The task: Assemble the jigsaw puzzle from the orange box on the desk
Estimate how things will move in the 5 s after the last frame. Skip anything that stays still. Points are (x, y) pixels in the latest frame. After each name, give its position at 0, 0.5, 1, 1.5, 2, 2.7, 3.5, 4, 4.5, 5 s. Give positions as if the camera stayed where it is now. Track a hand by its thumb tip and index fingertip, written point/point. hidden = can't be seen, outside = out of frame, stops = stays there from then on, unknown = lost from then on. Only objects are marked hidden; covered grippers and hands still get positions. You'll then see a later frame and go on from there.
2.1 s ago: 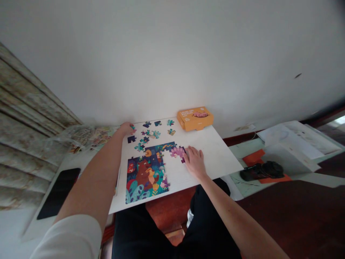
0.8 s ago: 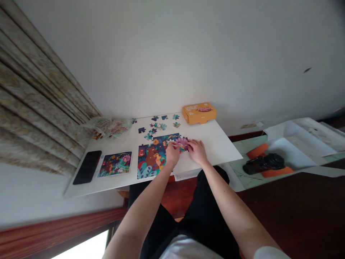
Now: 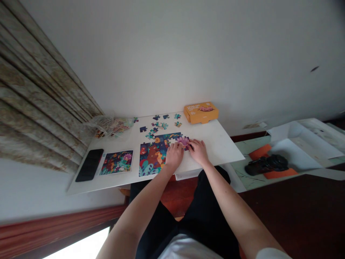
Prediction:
left hand: (182, 150)/(183, 147) (187, 155)/(186, 147) (187, 154)/(187, 147) (162, 159)/(160, 149) (163, 160)/(161, 150) (163, 160)/(161, 150) (148, 142)/(148, 136) (148, 140)/(148, 134) (144, 130)/(143, 126) (148, 120)/(143, 121)
right hand: (189, 146)/(186, 143) (189, 146)/(185, 143) (187, 147)/(185, 142) (184, 149)/(184, 143) (185, 149)/(184, 144) (186, 149)/(185, 144) (175, 149)/(174, 147) (177, 147)/(176, 144) stops

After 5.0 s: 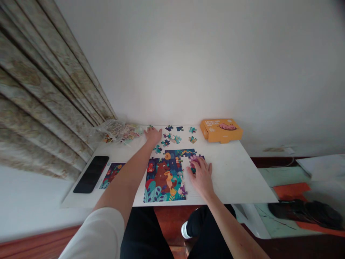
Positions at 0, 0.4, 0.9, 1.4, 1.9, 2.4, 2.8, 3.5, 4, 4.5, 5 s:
green and purple puzzle piece: (150, 127) (158, 129) (162, 130) (188, 166) (202, 172) (214, 181) (213, 178) (214, 178) (212, 184) (209, 179) (208, 181)
left hand: (160, 130)/(155, 130) (158, 132)/(156, 128) (163, 132)/(161, 128) (184, 165)/(180, 161) (185, 173)/(185, 170) (181, 180)/(181, 170) (180, 180)/(180, 169) (180, 180)/(180, 170) (186, 182)/(189, 173) (205, 188)/(207, 177) (204, 185)/(206, 176)
right hand: (189, 167)/(190, 164) (189, 167)/(190, 164) (191, 166)/(191, 162) (194, 169)/(194, 164) (202, 174)/(202, 165) (213, 178)/(213, 172) (213, 178)/(213, 172) (210, 178)/(216, 174) (217, 187)/(207, 172) (211, 179)/(206, 172) (210, 175)/(205, 170)

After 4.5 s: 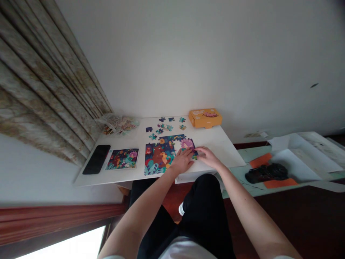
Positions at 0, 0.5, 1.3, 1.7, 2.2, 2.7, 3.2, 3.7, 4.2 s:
navy patterned puzzle piece: (162, 119) (162, 119) (162, 119) (162, 119) (162, 119) (162, 119) (163, 119) (164, 127) (175, 150)
left hand: (193, 161)/(195, 154) (192, 160)/(194, 153) (166, 159)/(165, 150) (166, 159)/(165, 150) (160, 150)/(159, 145) (158, 130)/(157, 126) (163, 120)/(160, 116) (163, 126)/(161, 123) (173, 152)/(170, 150)
right hand: (197, 156)/(193, 150) (197, 153)/(193, 149) (194, 156)/(191, 152) (194, 156)/(191, 152) (195, 150)/(193, 148) (190, 155)/(190, 148) (192, 151)/(192, 147) (194, 148)/(195, 146) (175, 155)/(178, 148)

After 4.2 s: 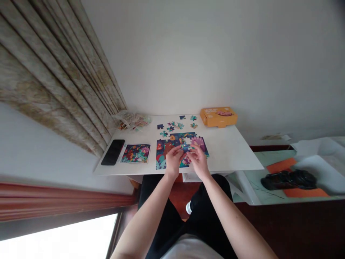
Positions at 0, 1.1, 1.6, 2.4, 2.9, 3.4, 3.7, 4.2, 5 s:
navy patterned puzzle piece: (186, 148) (189, 159) (188, 158) (167, 131) (168, 130) (170, 128) stops
left hand: (184, 150)/(181, 147) (188, 160)/(186, 156) (189, 160)/(186, 156) (171, 134)/(169, 133) (169, 136)/(170, 134) (167, 136)/(168, 135) (172, 145)/(170, 138) (173, 147)/(170, 139) (173, 131)/(173, 127)
right hand: (187, 152)/(189, 146) (191, 163)/(187, 156) (190, 161)/(186, 154) (181, 151)/(182, 145) (181, 151)/(182, 145) (181, 151)/(182, 145) (181, 151)/(182, 145) (181, 151)/(182, 145) (216, 143)/(215, 143)

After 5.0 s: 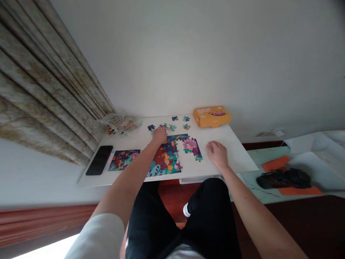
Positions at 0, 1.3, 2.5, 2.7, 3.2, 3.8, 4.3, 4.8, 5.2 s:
navy patterned puzzle piece: (164, 130) (174, 153) (176, 146) stops
left hand: (165, 134)/(165, 129) (177, 154)/(174, 152) (177, 155)/(178, 148) (176, 155)/(177, 148) (176, 154)/(177, 149) (176, 155)/(177, 149) (175, 155)/(177, 149) (174, 136)/(175, 134) (174, 121)/(177, 117)
right hand: (209, 145)/(209, 144) (178, 162)/(173, 154) (180, 147)/(176, 144) (181, 146)/(176, 144) (181, 147)/(177, 143) (195, 152)/(194, 147) stops

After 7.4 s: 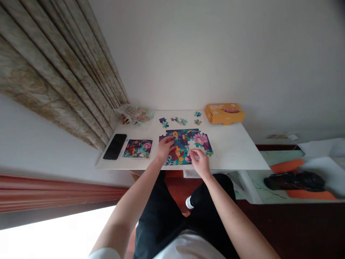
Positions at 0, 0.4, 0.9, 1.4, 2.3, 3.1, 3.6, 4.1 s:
dark blue corner puzzle piece: (175, 142) (197, 151) (211, 151) (207, 130) (202, 131) stops
left hand: (175, 140)/(172, 138) (194, 152)/(190, 151) (187, 155)/(188, 150) (185, 157)/(185, 149) (185, 157)/(185, 149) (185, 156)/(185, 149) (189, 134)/(191, 130) (199, 115)/(198, 112)
right hand: (190, 152)/(190, 151) (197, 152)/(198, 151) (211, 152)/(212, 147) (206, 128)/(205, 128) (200, 137)/(198, 132) (198, 139)/(199, 134) (206, 140)/(205, 138) (205, 140)/(205, 138)

